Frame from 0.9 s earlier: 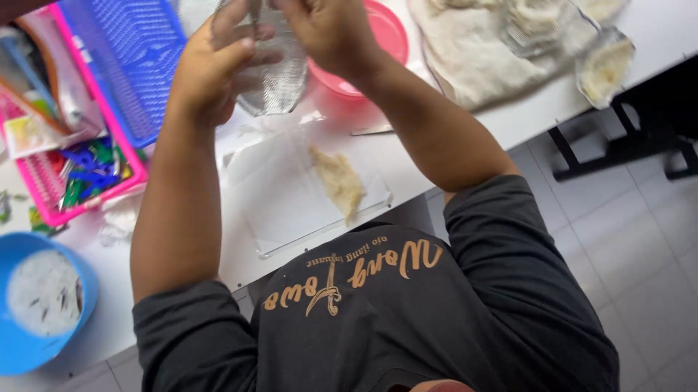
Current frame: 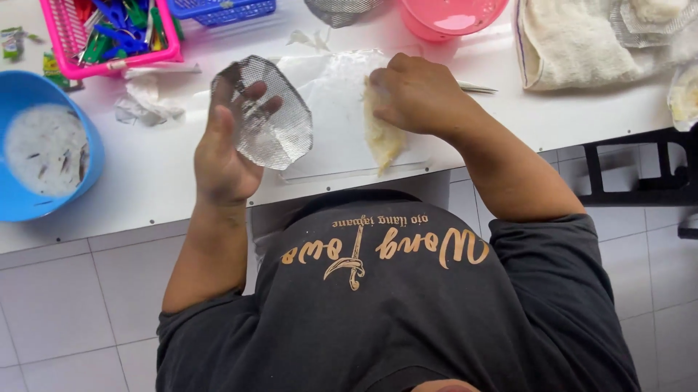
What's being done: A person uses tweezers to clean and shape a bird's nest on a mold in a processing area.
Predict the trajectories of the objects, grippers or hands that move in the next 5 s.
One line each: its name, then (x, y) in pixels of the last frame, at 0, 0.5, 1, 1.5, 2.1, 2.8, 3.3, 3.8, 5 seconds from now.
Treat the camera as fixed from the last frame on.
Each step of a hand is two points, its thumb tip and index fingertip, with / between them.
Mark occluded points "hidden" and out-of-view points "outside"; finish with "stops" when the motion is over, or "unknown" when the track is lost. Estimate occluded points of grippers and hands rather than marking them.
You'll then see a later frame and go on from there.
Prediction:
wire mesh mold: (265, 112) (309, 112) (355, 125) (377, 125) (374, 111) (372, 115) (372, 121) stops
pale yellow bird's nest: (383, 128) (395, 141) (353, 131) (376, 127) (377, 114) (373, 122) (371, 129) stops
metal tweezers: (469, 88) (469, 88) (469, 88) (451, 88) (437, 88) (440, 131) (414, 136) (412, 138) (408, 139)
left hand: (218, 107)/(233, 71) (268, 97)/(288, 63) (338, 116)/(344, 72) (364, 143)/(370, 74) (363, 111)/(357, 71) (364, 118)/(358, 78) (362, 127)/(357, 80) stops
right hand: (383, 106)/(380, 90) (405, 126)/(404, 109) (341, 105)/(356, 77) (401, 110)/(414, 71) (445, 87)/(442, 82) (433, 132)/(446, 125) (401, 140)/(410, 133) (401, 145)/(409, 135) (402, 138)/(409, 135)

